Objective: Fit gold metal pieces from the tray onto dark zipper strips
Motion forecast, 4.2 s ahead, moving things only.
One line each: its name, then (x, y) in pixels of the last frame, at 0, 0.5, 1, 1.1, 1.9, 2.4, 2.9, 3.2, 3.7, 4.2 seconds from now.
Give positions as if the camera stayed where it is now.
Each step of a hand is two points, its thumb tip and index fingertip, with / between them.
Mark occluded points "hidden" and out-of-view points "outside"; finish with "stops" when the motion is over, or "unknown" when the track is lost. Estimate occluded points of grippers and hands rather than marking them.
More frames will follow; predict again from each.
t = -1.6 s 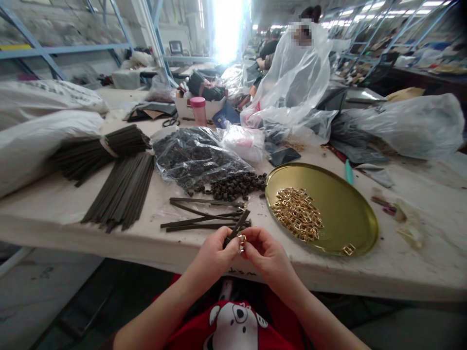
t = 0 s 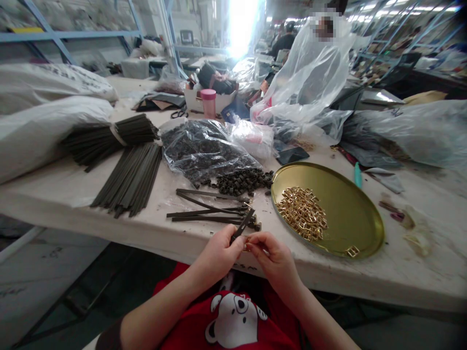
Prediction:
dark strip: (240, 229) (241, 232) (240, 235) (240, 235) (243, 239) (243, 239) (242, 237) (243, 236) (253, 228) (246, 240)
gold metal buckle: (246, 242) (247, 243) (247, 246) (247, 247) (249, 252) (249, 252) (248, 254) (249, 255) (266, 238) (253, 242)
left hand: (243, 238)/(241, 246) (245, 239)/(242, 248) (245, 242)/(242, 252) (244, 243)/(242, 252) (248, 246)/(245, 255) (247, 247)/(241, 256) (243, 247)/(239, 255) (242, 248)/(238, 255) (245, 236)/(242, 248) (249, 244)/(249, 251)
right hand: (249, 246)/(249, 247) (252, 246)/(250, 249) (252, 251)/(249, 253) (253, 253)/(248, 255) (253, 260)/(248, 263) (251, 255)/(253, 261) (248, 253)/(252, 255) (248, 255)/(252, 255) (269, 238)/(269, 239) (256, 241)/(257, 236)

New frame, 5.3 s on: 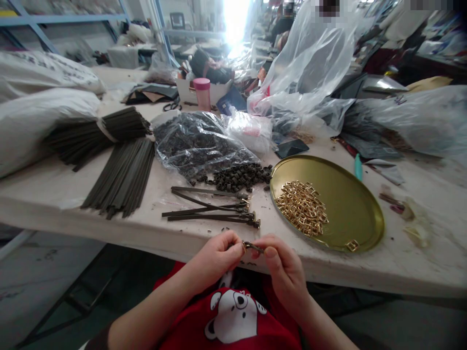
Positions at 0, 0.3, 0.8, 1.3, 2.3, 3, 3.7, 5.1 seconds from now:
dark strip: (250, 246) (233, 254) (236, 265) (236, 260) (239, 256) (239, 261) (244, 252) (246, 239)
gold metal buckle: (244, 247) (247, 259) (250, 267) (248, 261) (248, 254) (246, 252) (244, 242) hidden
left hand: (244, 247)/(238, 255) (245, 256)/(239, 264) (250, 265)/(244, 272) (247, 260)/(243, 268) (245, 258)/(244, 265) (245, 266)/(249, 261) (240, 251)/(247, 234) (245, 240)/(244, 250)
right hand: (265, 249)/(253, 248) (255, 262)/(250, 260) (255, 273)/(250, 269) (254, 262)/(249, 267) (250, 257)/(255, 253) (255, 266)/(246, 262) (253, 250)/(244, 242) (267, 187)/(266, 190)

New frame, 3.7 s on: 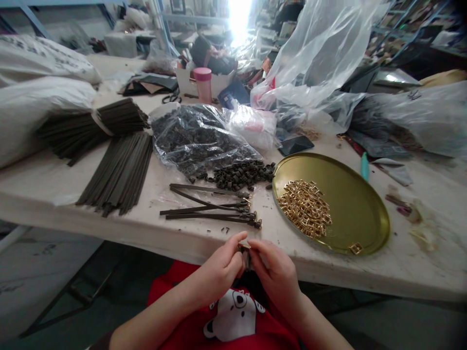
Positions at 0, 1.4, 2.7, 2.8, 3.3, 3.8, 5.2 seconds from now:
dark strip: (244, 256) (247, 242) (238, 230) (238, 231) (239, 228) (240, 233) (240, 237)
left hand: (240, 255)/(248, 235) (246, 243)/(245, 253) (236, 234)/(239, 239) (236, 233)/(239, 238) (238, 230)/(241, 238) (238, 235)/(240, 242) (241, 238)/(242, 247)
right hand: (254, 254)/(244, 245) (269, 186)/(268, 189) (249, 233)/(241, 226) (250, 230)/(239, 225) (251, 228)/(250, 223) (249, 233)/(247, 230) (250, 235)/(246, 230)

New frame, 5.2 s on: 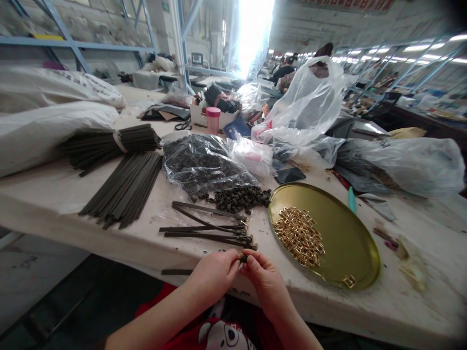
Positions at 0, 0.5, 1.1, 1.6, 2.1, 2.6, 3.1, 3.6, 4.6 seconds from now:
gold metal buckle: hidden hidden hidden hidden (235, 251) (234, 256) (233, 254) (247, 244) hidden
small dark keeper loop: (244, 259) (242, 267) (242, 266) (249, 260) (248, 258) (245, 259) (243, 260) (253, 259) (251, 265)
left hand: (239, 260)/(240, 270) (239, 269)/(240, 277) (237, 270)/(237, 281) (244, 266)/(244, 274) (244, 260)/(244, 245) (242, 262)/(242, 267) (240, 257)/(240, 261) (241, 260)/(246, 242) (243, 268)/(245, 276)
right hand: (248, 258)/(244, 253) (244, 265)/(241, 262) (245, 269)/(241, 267) (252, 257)/(249, 254) (252, 255)/(249, 252) (250, 255)/(247, 262) (245, 263)/(246, 270) (258, 257)/(255, 265) (256, 261)/(254, 262)

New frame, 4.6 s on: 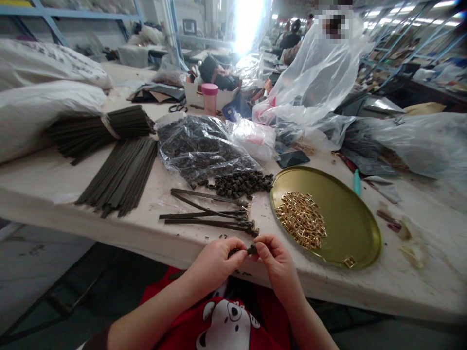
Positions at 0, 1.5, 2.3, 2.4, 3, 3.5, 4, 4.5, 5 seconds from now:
dark strip: (238, 252) (234, 245) (233, 253) (233, 251) (235, 255) (241, 259) (236, 267) stops
gold metal buckle: hidden (236, 240) (241, 251) (242, 249) (257, 250) (262, 253) (255, 260) stops
small dark keeper loop: (252, 249) (244, 251) hidden hidden hidden (245, 259) (239, 267) (242, 266) (242, 265)
left hand: (244, 253)/(246, 259) (236, 249)/(240, 228) (237, 254)/(238, 227) (240, 254)/(239, 228) (245, 255)/(243, 265) (243, 264)/(243, 262) (235, 272)/(244, 269) (238, 269)/(240, 272) (239, 269)/(234, 285)
right hand: (258, 245)/(255, 247) (249, 251)/(237, 244) (239, 254)/(233, 246) (241, 252)/(237, 243) (249, 248)/(248, 248) (251, 249)/(252, 255) (245, 258)/(245, 264) (248, 259)/(247, 266) (249, 253)/(249, 263)

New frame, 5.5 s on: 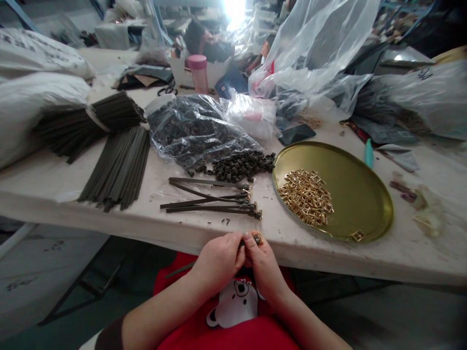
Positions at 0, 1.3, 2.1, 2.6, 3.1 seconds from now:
dark strip: (239, 249) (246, 247) (242, 256) (242, 253) (235, 214)
gold metal buckle: (258, 239) (258, 248) (255, 254) (251, 252) (277, 218)
small dark keeper loop: hidden hidden (248, 256) (245, 253) (269, 216)
left hand: (242, 246)/(243, 248) (243, 253)/(242, 253) (245, 257)/(241, 256) (243, 252)/(243, 253) (225, 218)/(226, 215)
right hand: (246, 234)/(247, 243) (246, 247)/(240, 246) (260, 246)/(251, 248) (255, 246)/(247, 249) (280, 216)/(272, 214)

